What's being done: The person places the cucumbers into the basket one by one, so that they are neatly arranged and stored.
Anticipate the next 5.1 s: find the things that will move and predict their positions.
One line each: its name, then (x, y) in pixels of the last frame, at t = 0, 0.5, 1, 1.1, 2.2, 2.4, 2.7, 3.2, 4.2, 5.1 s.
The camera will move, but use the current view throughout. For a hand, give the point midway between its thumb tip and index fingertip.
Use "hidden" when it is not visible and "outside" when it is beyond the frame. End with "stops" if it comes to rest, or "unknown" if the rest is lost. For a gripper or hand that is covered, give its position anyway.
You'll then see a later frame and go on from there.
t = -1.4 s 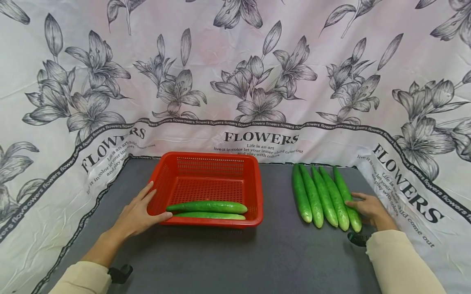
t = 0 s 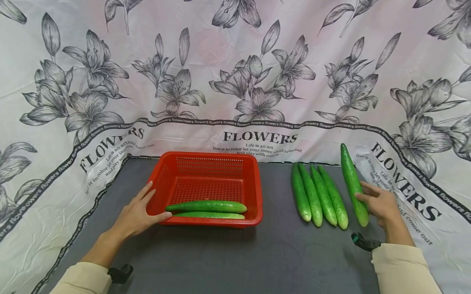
green cucumber: (353, 185) (347, 176) (333, 170) (330, 168) (294, 156) (283, 153) (262, 151) (234, 152) (203, 171) (205, 192)
right hand: (360, 186) (353, 178) (343, 172) (340, 171) (306, 159) (296, 157) (277, 155) (249, 155) (217, 171) (216, 189)

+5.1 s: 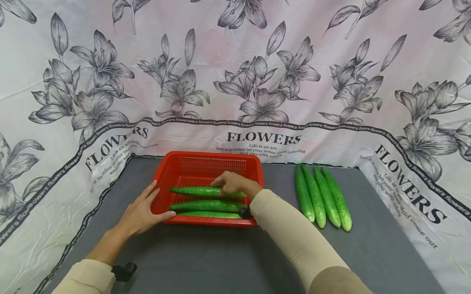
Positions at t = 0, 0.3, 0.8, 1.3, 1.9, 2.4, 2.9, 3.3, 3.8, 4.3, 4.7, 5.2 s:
right hand: (219, 189) (219, 192) (221, 192) (218, 173) (243, 151) (284, 148) (313, 151) (331, 156) (342, 164) (347, 171) (347, 181) (344, 189)

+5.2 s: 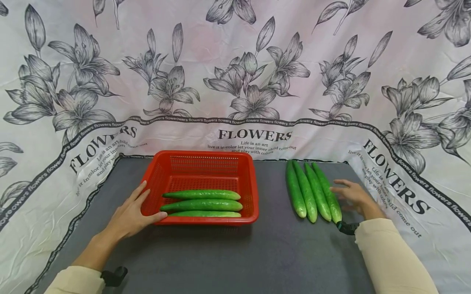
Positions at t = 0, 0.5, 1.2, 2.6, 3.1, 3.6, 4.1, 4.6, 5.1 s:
green cucumber: (328, 192) (328, 192) (328, 192) (316, 168) (305, 164) (293, 161) (270, 156) (241, 153) (216, 158)
right hand: (334, 183) (331, 186) (334, 188) (326, 170) (316, 165) (306, 163) (284, 157) (258, 154) (233, 158)

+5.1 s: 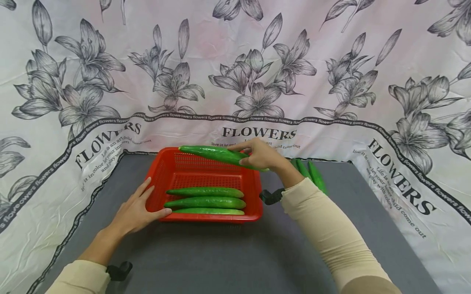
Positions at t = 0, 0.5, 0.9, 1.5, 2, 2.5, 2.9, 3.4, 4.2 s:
green cucumber: (222, 155) (210, 162) (206, 171) (207, 180) stops
right hand: (238, 156) (224, 162) (218, 170) (218, 178) (219, 179) (218, 179) (214, 174) (216, 158) (252, 145)

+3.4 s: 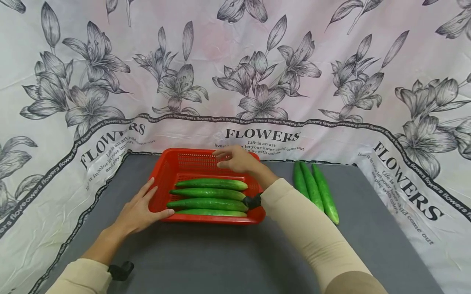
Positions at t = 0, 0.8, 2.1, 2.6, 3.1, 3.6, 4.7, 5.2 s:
right hand: (219, 160) (255, 147) (316, 154) (328, 165) (331, 174) (330, 182) (328, 189) (331, 189)

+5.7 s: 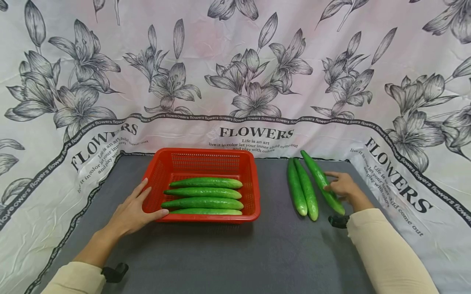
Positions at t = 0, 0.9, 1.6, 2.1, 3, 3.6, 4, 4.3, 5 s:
green cucumber: (323, 183) (314, 168) (294, 157) (273, 148) (223, 144) (206, 152) (202, 160) (204, 164) (203, 170)
right hand: (326, 180) (321, 168) (307, 161) (290, 152) (242, 148) (222, 155) (218, 161) (219, 164) (217, 168)

